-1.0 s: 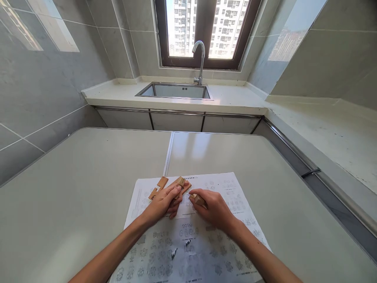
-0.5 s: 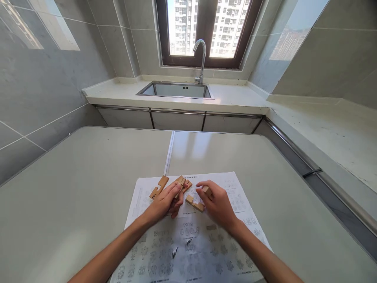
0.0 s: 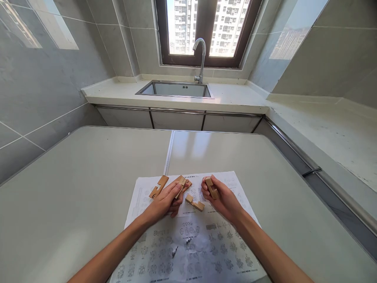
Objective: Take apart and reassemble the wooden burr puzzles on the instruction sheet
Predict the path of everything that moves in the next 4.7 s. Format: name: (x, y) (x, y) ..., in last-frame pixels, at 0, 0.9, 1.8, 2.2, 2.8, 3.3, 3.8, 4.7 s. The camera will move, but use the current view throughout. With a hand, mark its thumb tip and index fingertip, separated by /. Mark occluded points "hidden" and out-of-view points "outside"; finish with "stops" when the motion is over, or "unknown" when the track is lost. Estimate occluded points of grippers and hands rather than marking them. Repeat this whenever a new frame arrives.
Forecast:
light wooden notched bar: (180, 182) (185, 186) (187, 187) (188, 187) (188, 185) (190, 185) (192, 187) (193, 187)
light wooden notched bar: (211, 187) (197, 186) (191, 190) (188, 188) (187, 190) stops
left hand: (182, 184)/(189, 189) (188, 192)/(191, 197) (192, 198)/(192, 206) (191, 197)/(190, 206) (190, 195)/(191, 207) (189, 196)/(181, 210) (187, 198)/(179, 209) (188, 199)/(178, 209)
right hand: (211, 175)/(204, 184) (202, 187)/(194, 184) (194, 195)/(197, 192) (193, 195)/(194, 193) (193, 197)/(193, 193) (193, 201)/(195, 199) stops

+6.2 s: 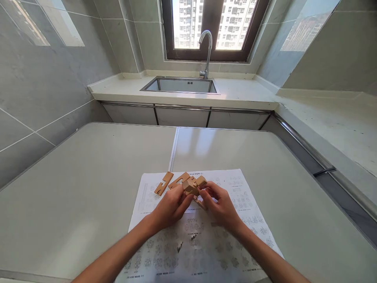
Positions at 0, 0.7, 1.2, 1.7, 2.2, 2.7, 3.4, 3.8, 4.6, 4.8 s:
light wooden notched bar: (200, 182) (192, 184) (192, 187) (182, 195) (193, 205) (191, 198) (187, 195) (187, 196) (190, 195) (191, 195)
light wooden notched bar: (190, 187) (184, 187) (186, 194) (186, 197) (189, 199) (191, 188) (187, 185) (187, 186) (187, 190) (187, 190)
light wooden notched bar: (200, 203) (200, 200) (200, 193) (201, 198) (203, 197) (198, 194) stops
left hand: (191, 195)/(190, 200) (183, 193)/(181, 200) (184, 194)/(177, 205) (187, 196)/(179, 211) (190, 193)/(178, 204) (189, 185)/(187, 187) (186, 181)/(184, 182) (186, 182)/(185, 183) (198, 206)/(194, 185) (198, 206)/(194, 184)
right hand: (200, 191)/(198, 192) (196, 200)/(197, 197) (200, 194)/(198, 192) (197, 199)/(195, 195) (196, 198)/(194, 195) (199, 195)/(192, 191) stops

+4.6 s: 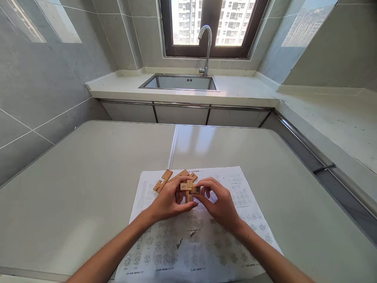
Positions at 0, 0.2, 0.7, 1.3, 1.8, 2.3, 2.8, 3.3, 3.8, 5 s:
left hand: (197, 204)/(192, 183) (196, 203)/(193, 182) (196, 207)/(194, 182) (199, 211)/(196, 184) (199, 210)/(196, 184) (199, 207)/(196, 181) (199, 207)/(195, 180) stops
right hand: (196, 193)/(196, 189) (197, 193)/(196, 189) (198, 196)/(195, 191) (198, 197)/(194, 194) (197, 197)/(195, 193) (196, 196)/(195, 191) (198, 188)/(195, 187) (199, 188)/(197, 194) (200, 187)/(199, 199) (200, 186)/(202, 200)

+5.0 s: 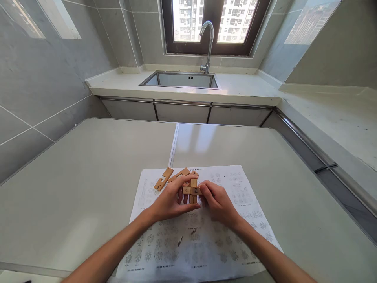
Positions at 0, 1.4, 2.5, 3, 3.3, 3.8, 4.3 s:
light wooden notched bar: (193, 192) (190, 187) (224, 160) (227, 161) stops
flat brown notched wooden slat: (163, 179) hidden (167, 174) (169, 175) (169, 175) (174, 181) (174, 180)
flat brown slotted wooden slat: (195, 175) (195, 175) (195, 175) (195, 175) (195, 175) (193, 195) (187, 194)
left hand: (200, 208)/(198, 180) (199, 200)/(195, 176) (173, 171)/(173, 166) (172, 171)/(174, 169) (174, 173)/(174, 169) (181, 180)/(180, 172) (175, 174)/(165, 182)
right hand: (201, 184)/(203, 198) (198, 187)/(195, 186) (226, 166)/(227, 167) (223, 171)/(226, 172) (205, 188)/(200, 182) (197, 198)/(188, 186) (193, 198)/(190, 191)

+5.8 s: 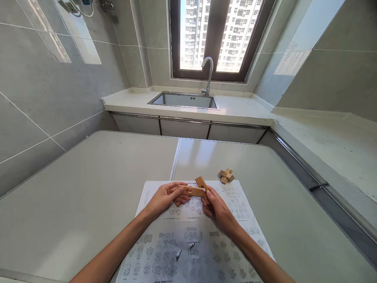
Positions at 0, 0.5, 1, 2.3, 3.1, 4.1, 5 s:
flat brown notched wooden slat: (193, 191) (195, 191) (192, 188) (191, 197) (194, 199) (181, 174) (186, 183)
flat brown notched wooden slat: (178, 202) (178, 202) (178, 202) (178, 202) (178, 202) (178, 202) (198, 179)
flat brown slotted wooden slat: (203, 189) (205, 187) (203, 185) (201, 192) (199, 192) (181, 175) (185, 183)
left hand: (185, 187)/(188, 186) (188, 188)/(187, 196) (185, 184)/(184, 192) (192, 194)/(189, 201) (197, 201)/(189, 205) (175, 175)/(173, 183) (177, 178)/(177, 185)
right hand: (206, 190)/(198, 192) (205, 197)/(203, 178) (203, 199)/(203, 178) (201, 201)/(201, 181) (202, 198)/(196, 183) (197, 203)/(199, 180) (198, 201)/(203, 179)

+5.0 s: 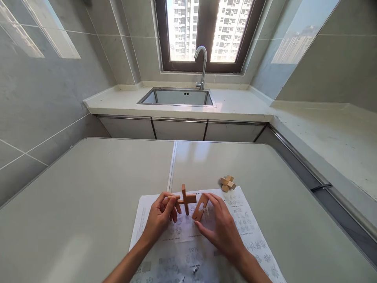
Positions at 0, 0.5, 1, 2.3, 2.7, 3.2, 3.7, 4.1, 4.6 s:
flat brown notched wooden slat: (186, 200) (189, 215) (193, 219) (229, 203) (236, 200) (243, 206) stops
flat brown notched wooden slat: (200, 208) (202, 212) (205, 223) (231, 205) (238, 200) (244, 206) stops
flat brown slotted wooden slat: (185, 200) (193, 220) (191, 224) (228, 202) (237, 201) (244, 207) stops
left hand: (176, 196)/(177, 203) (187, 212)/(187, 216) (189, 213)/(189, 218) (190, 210)/(194, 201) (191, 212)/(195, 212) (192, 212)/(195, 213) stops
right hand: (200, 218)/(205, 193) (203, 225)/(208, 196) (205, 235)/(204, 209) (225, 214)/(233, 201) (240, 205)/(247, 200) (252, 235)/(271, 223) (236, 236)/(235, 227) (232, 248)/(228, 241) (228, 246)/(224, 245)

